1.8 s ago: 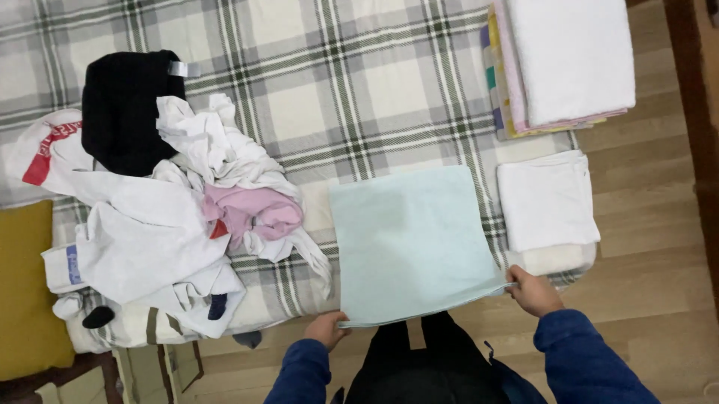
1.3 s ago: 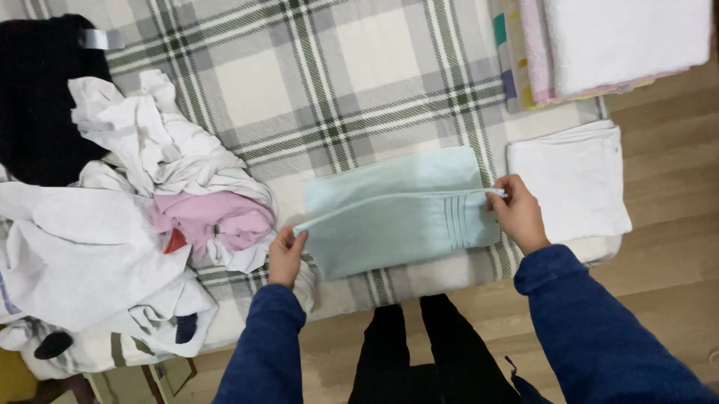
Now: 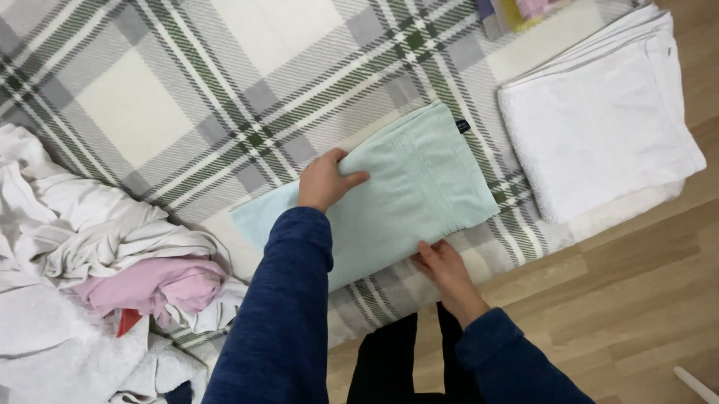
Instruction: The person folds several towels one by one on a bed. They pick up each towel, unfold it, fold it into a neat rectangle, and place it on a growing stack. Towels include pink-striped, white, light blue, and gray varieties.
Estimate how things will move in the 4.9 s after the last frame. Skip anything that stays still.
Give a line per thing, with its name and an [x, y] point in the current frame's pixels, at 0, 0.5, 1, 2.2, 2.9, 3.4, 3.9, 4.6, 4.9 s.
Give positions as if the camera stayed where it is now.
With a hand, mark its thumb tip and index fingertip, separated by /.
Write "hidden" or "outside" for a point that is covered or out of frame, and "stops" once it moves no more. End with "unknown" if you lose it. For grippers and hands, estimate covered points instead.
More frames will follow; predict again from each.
light blue towel: [376, 200] [396, 217] [389, 101] [392, 216] outside [644, 122] [621, 128] [573, 162] [573, 162]
left hand: [371, 177]/[350, 159] [364, 174]/[356, 185] [298, 179]/[298, 180] [349, 256]/[345, 261] [360, 268]/[365, 272] [362, 268]/[362, 271] [372, 273]/[372, 273] [271, 316]/[275, 313] [238, 324]/[237, 320]
right hand: [421, 235]/[423, 235] [432, 249]/[437, 228] [509, 142]/[516, 131] [425, 211]/[433, 186] [712, 170]/outside [638, 168]/[644, 165] [630, 174]/[632, 177] [432, 246]/[427, 252] [425, 261]/[422, 263]

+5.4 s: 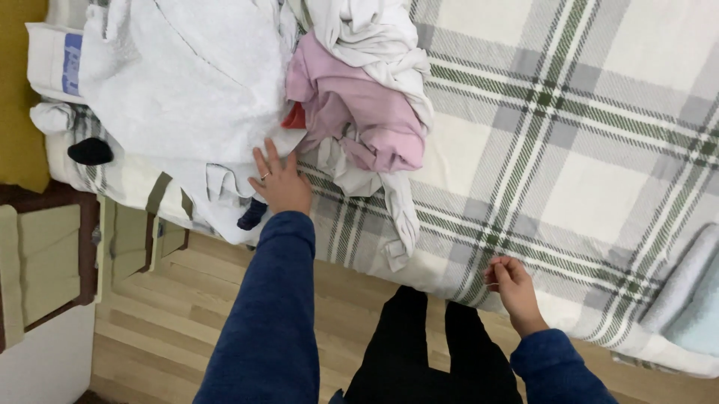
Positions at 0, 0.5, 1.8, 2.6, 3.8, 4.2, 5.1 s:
white terry towel: [185, 84] [179, 84] [346, 226] outside outside outside outside
left hand: [298, 175]/[292, 151] [242, 188]/[249, 181] outside [301, 214]/[303, 198] unknown
right hand: [500, 265]/[492, 263] [519, 274]/[507, 273] unknown

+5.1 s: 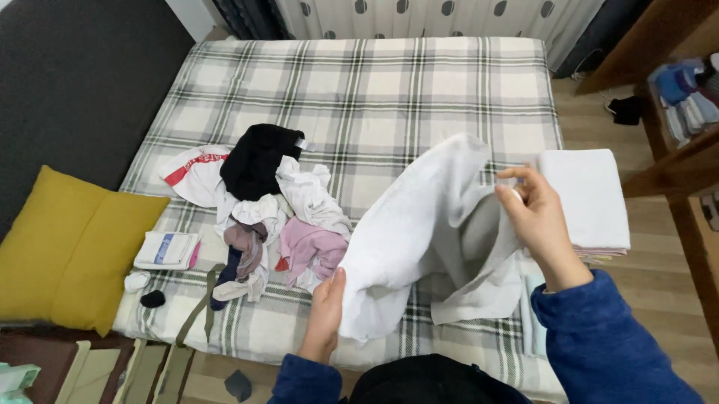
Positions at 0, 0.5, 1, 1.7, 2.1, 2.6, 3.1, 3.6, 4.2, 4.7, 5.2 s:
white terry towel: [427, 241] [428, 277] [434, 281] [434, 279] [434, 283] [476, 288] [528, 284] [542, 275] [469, 241] [451, 287] [466, 283]
left hand: [343, 270]/[358, 285] [411, 295]/[418, 289] [410, 296]/[417, 292] [420, 297]/[427, 288] [422, 288]/[425, 291] [390, 291]/[385, 288] [363, 300]/[364, 294] [275, 206]/[286, 193] [273, 204]/[271, 197] [451, 260]/[446, 244] [421, 273]/[428, 261]
right hand: [499, 187]/[500, 178] [417, 288]/[415, 277] [426, 308]/[427, 309] [435, 329]/[430, 305] [462, 299]/[459, 294] [562, 237]/[562, 234] [707, 194]/[706, 192] outside outside [474, 257]/[471, 227] [514, 250]/[512, 251]

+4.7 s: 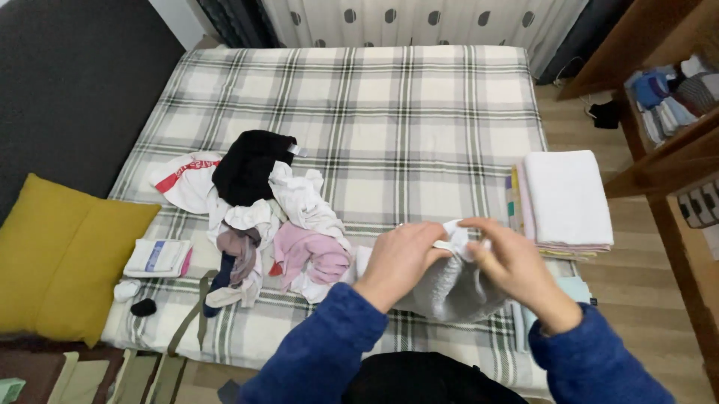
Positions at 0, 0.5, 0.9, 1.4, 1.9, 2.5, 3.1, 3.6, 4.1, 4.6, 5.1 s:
white terry towel: [449, 281] [463, 278] [527, 255] [491, 260] [468, 273] [481, 246] [476, 245] [440, 217] [467, 150] [425, 196] [479, 256]
left hand: [449, 254]/[443, 239] [419, 271]/[425, 259] [360, 317]/[361, 314] [346, 264]/[350, 259] [455, 234]/[447, 231] [282, 217]/[287, 213] [243, 215]/[245, 216] [271, 148]/[274, 150] [481, 201]/[475, 202] [476, 230]/[470, 230] [426, 257]/[422, 243]
right hand: [471, 251]/[467, 223] [509, 243]/[507, 244] [655, 200]/[657, 206] [564, 203]/[560, 209] [486, 252]/[496, 238] [692, 213]/[692, 200] outside [659, 138]/[658, 141] [499, 193]/[503, 186] [480, 252]/[484, 226] [532, 211]/[531, 205]

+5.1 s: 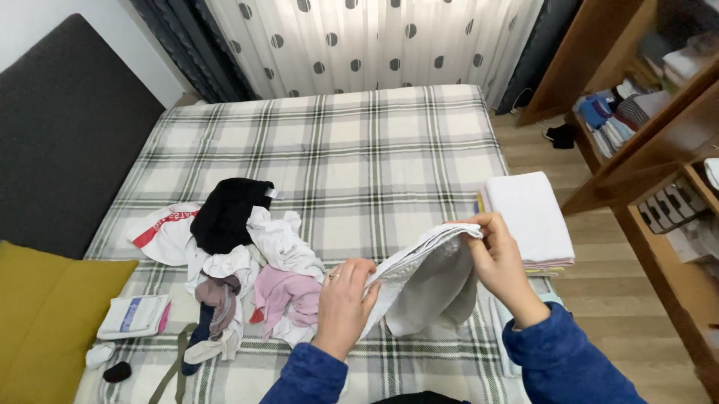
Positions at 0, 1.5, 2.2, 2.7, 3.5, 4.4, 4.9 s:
white terry towel: [427, 278] [426, 214] [411, 273] [410, 294] [408, 286] [408, 275] [406, 285]
left hand: [381, 284]/[375, 272] [359, 153]/[366, 146] [359, 368]/[368, 358] outside outside outside [368, 399]/[368, 399]
right hand: [467, 232]/[465, 226] [518, 120]/[517, 116] [464, 329]/[461, 332] [462, 396]/[455, 392] [435, 264]/[443, 263] [420, 226]/[419, 220] [429, 245]/[433, 245]

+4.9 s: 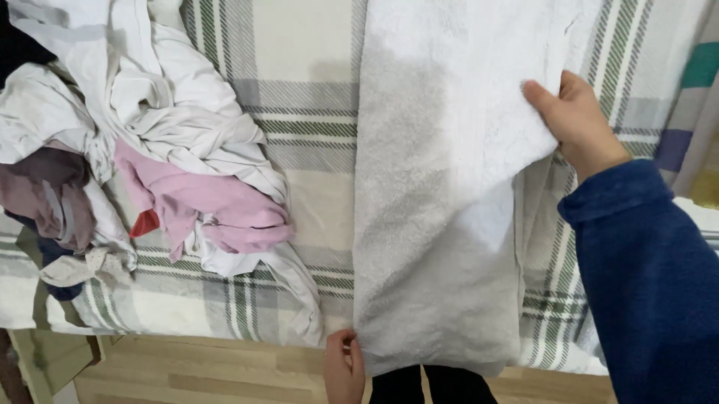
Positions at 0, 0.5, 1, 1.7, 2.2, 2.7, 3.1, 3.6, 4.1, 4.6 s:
white terry towel: [449, 174] [453, 175] [446, 180] [442, 192] [457, 169] [453, 176] [475, 216] hidden [486, 202] [469, 218]
left hand: [353, 341]/[354, 334] [360, 335]/[353, 328] [360, 336]/[350, 326] [360, 340]/[355, 333] [434, 254]/[437, 225] [392, 156]/[359, 141] [409, 168]/[365, 161] unknown
right hand: [533, 80]/[539, 75] [571, 122]/[537, 122] [478, 284]/[511, 270] [493, 329]/[500, 326] [453, 233]/[454, 202] [528, 152]/[556, 140] [584, 187]/[574, 177] unknown

